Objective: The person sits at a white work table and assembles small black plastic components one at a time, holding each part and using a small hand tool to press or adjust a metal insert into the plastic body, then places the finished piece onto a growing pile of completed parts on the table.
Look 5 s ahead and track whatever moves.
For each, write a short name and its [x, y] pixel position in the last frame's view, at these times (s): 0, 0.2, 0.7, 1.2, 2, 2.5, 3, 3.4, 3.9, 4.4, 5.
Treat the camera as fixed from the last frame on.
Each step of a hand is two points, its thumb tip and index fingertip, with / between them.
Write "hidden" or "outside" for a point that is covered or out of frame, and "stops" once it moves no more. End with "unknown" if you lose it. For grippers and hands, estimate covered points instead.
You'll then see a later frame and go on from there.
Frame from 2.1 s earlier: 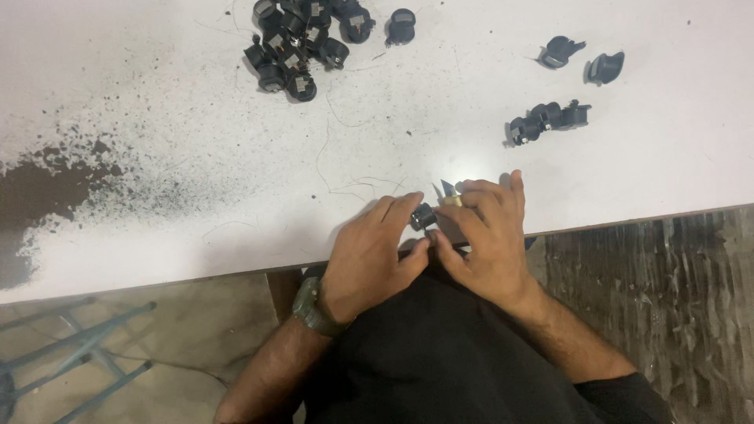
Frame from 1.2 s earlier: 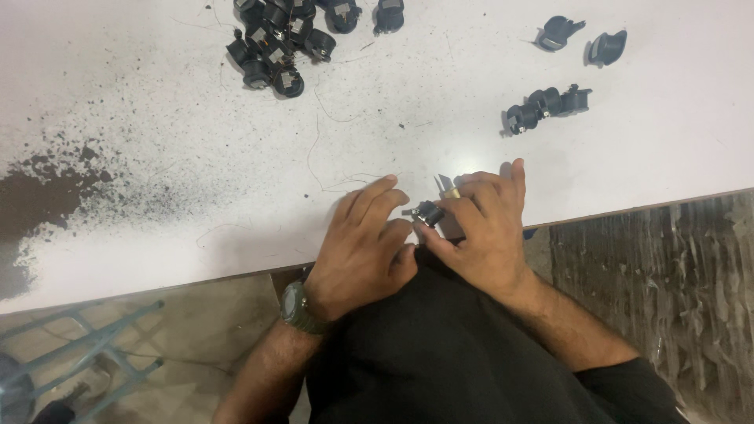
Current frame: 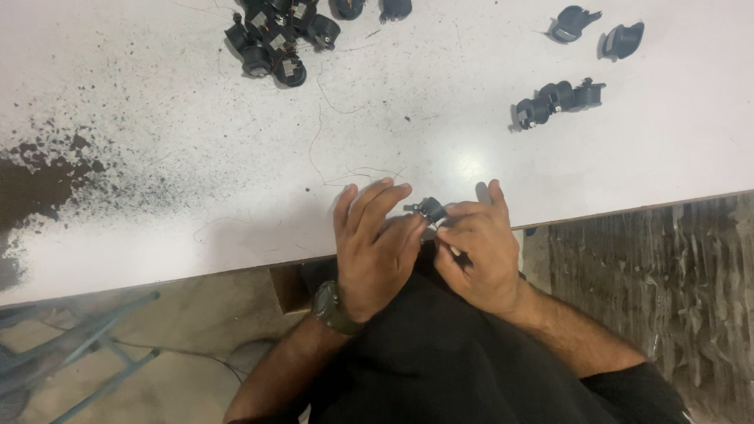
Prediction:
small blade tool with taped handle: [454, 249] [455, 253] [449, 241] [442, 227] [455, 196] [461, 242] [489, 220] [506, 170] [459, 173] [468, 181] [470, 183]
small black plastic spool: [430, 210] [430, 208] [428, 210] [432, 209] [437, 218] [443, 215] [462, 179] [511, 101] stops
small black plastic spool: [290, 71] [290, 71] [290, 71] [290, 71] [290, 71] [290, 71] [290, 71] [289, 58] [432, 196] [446, 201] [448, 202]
left hand: [420, 223]/[416, 221] [416, 223]/[415, 219] [415, 224]/[419, 217] [414, 226]/[412, 220] [423, 224]/[417, 217] [426, 228]/[417, 228] [412, 201]/[398, 193] [323, 63]/[280, 48] [433, 208]/[414, 195] [425, 216]/[436, 197] [429, 216]/[437, 202]
right hand: [441, 241]/[443, 235] [444, 241]/[446, 238] [443, 234]/[439, 233] [448, 233]/[443, 228] [438, 234]/[440, 206] [452, 242]/[460, 232] [477, 204]/[476, 190] [501, 181]/[510, 167] [437, 214]/[445, 181] [447, 218]/[457, 192] [445, 218]/[458, 192]

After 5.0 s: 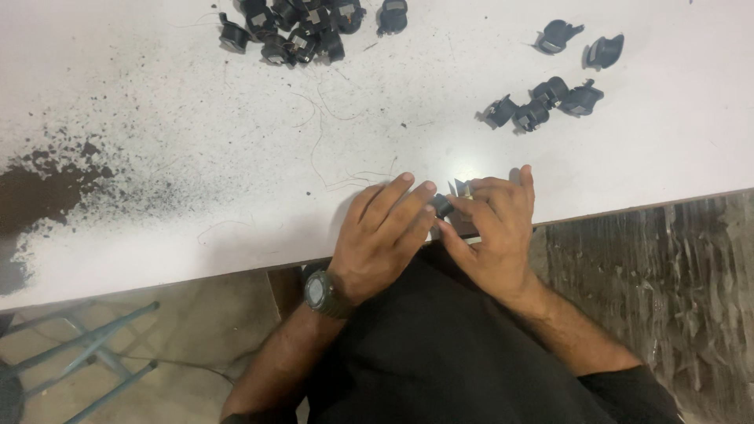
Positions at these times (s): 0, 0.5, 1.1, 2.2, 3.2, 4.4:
small blade tool with taped handle: [463, 190] [454, 241] [454, 246] [449, 187] [452, 191] [510, 179]
small black plastic spool: [441, 206] [435, 208] [433, 208] [428, 208] [436, 208] [547, 133]
left hand: [424, 221]/[431, 207] [421, 230]/[421, 218] [423, 225]/[422, 219] [410, 220]/[411, 198] [415, 221]/[407, 215] [391, 118]/[389, 77]
right hand: [439, 223]/[451, 198] [449, 237]/[454, 226] [443, 240]/[446, 233] [437, 228]/[442, 197] [440, 228]/[446, 203] [487, 176]/[500, 158]

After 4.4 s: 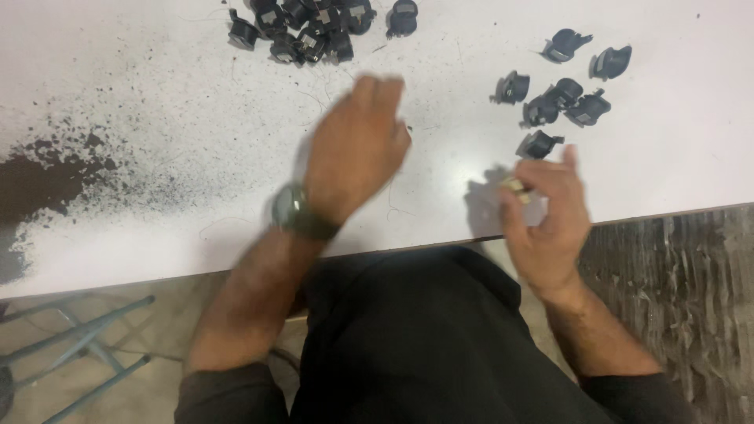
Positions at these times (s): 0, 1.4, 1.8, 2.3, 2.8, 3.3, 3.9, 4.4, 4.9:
small blade tool with taped handle: [516, 188] [462, 197] [457, 236] [461, 231] [463, 238] [462, 246] [474, 212] [458, 193] [456, 198]
small black plastic spool: [402, 18] [436, 209] [431, 213] [437, 198] [437, 200] [435, 200] [437, 201] [442, 214] [439, 216]
left hand: [398, 122]/[397, 80] [433, 245]/[431, 233] [435, 242]/[413, 224] [432, 223]/[426, 205] [428, 224]/[429, 213] [425, 216]/[421, 213] [412, 216]/[409, 181] [419, 219]/[416, 209] [421, 234]/[421, 224]
right hand: [493, 184]/[507, 167] [442, 227]/[456, 205] [452, 240]/[462, 226] [452, 230]/[456, 220] [450, 231]/[451, 221] [449, 237]/[452, 230] [465, 222]/[458, 216] [445, 232]/[451, 205] [439, 234]/[448, 208]

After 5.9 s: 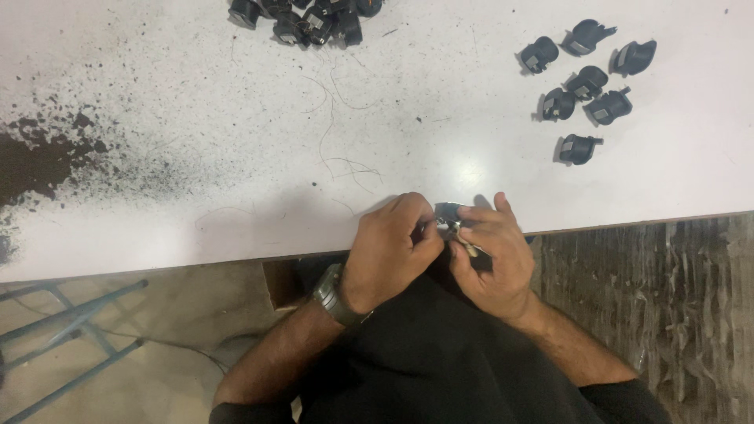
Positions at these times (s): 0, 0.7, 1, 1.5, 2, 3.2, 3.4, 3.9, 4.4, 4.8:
small blade tool with taped handle: [465, 244] [464, 243] [463, 243] [530, 117] [540, 99] [466, 223] [455, 242] [456, 247] [449, 250] [449, 221]
small black plastic spool: [587, 82] [587, 82] [587, 82] [588, 65] [582, 4] stops
left hand: [434, 226]/[424, 223] [434, 230]/[427, 224] [434, 230]/[427, 224] [365, 177]/[358, 187] [346, 20]/[368, 2] [425, 226]/[421, 221] [420, 227]/[418, 222] [428, 229]/[426, 228] [420, 224]/[418, 220] [420, 225]/[421, 216]
right hand: [454, 242]/[463, 232] [460, 242]/[464, 234] [462, 245]/[463, 238] [537, 117]/[536, 105] [531, 95]/[541, 76] [453, 234]/[456, 223] [448, 240]/[453, 231] [445, 243]/[450, 236] [445, 246]/[447, 243] [448, 237]/[443, 235]

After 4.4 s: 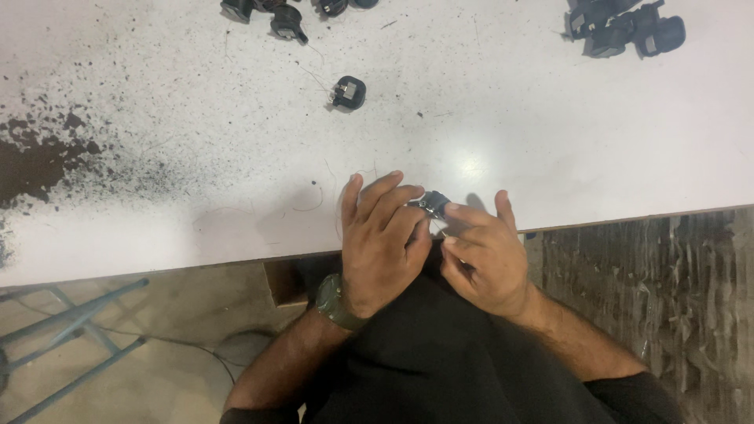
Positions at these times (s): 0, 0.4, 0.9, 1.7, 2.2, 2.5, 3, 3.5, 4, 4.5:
small blade tool with taped handle: [451, 246] [451, 217] [451, 181] [452, 187] [456, 245] [458, 248] [506, 183] [455, 171] [461, 229] [455, 244]
small black plastic spool: [434, 204] [436, 205] [432, 203] [435, 212] [437, 216] [439, 215] [541, 125] stops
small black plastic spool: [348, 93] [348, 93] [348, 93] [348, 93] [348, 93] [348, 93] [349, 88] [434, 195] [432, 206] [432, 209]
left hand: [421, 220]/[419, 216] [421, 221]/[422, 212] [410, 219]/[408, 211] [414, 221]/[409, 215] [422, 227]/[414, 224] [422, 229]/[414, 226] [347, 84]/[329, 47] [420, 219]/[428, 197] [419, 227]/[416, 220] [419, 232]/[419, 228]
right hand: [446, 243]/[449, 240] [450, 233]/[445, 231] [430, 222]/[437, 192] [436, 234]/[446, 200] [449, 245]/[451, 235] [450, 243]/[452, 236] [509, 193]/[517, 183] [440, 224]/[442, 184] [448, 237]/[450, 228] [441, 236]/[446, 230]

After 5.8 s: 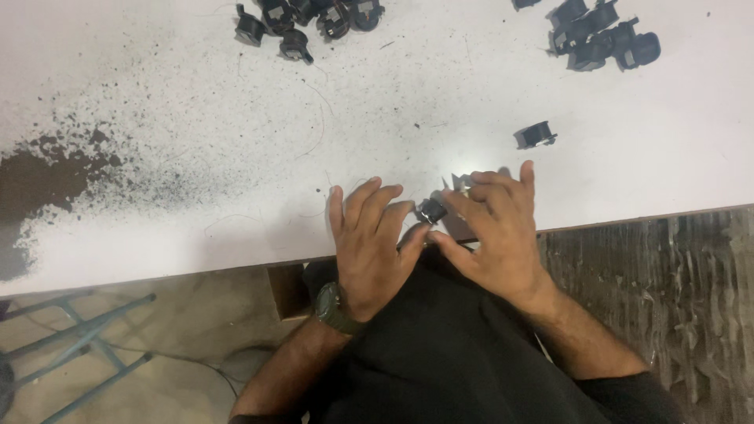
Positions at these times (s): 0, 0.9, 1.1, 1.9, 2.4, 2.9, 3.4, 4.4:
small blade tool with taped handle: [461, 185] [432, 190] [433, 190] [448, 252] [450, 245] [675, 77] outside [564, 42]
small black plastic spool: [535, 135] [535, 135] [535, 135] [535, 135] [535, 135] [544, 92] hidden hidden
small black plastic spool: [431, 211] [416, 214] [419, 216] [432, 223] [440, 219] hidden hidden hidden
small black plastic spool: [567, 13] [567, 13] [567, 13] [567, 13] [567, 13] outside hidden hidden
left hand: [422, 229]/[407, 210] [393, 224]/[389, 222] [410, 229]/[407, 231] [419, 233]/[412, 232] [429, 233]/[424, 229] [563, 123]/outside [596, 97]/outside [387, 270]/[379, 210]
right hand: [440, 232]/[448, 200] [412, 231]/[424, 204] [419, 237]/[424, 206] [440, 251]/[446, 240] [451, 244]/[453, 233] [671, 81]/[667, 80] outside [550, 41]/[549, 8]

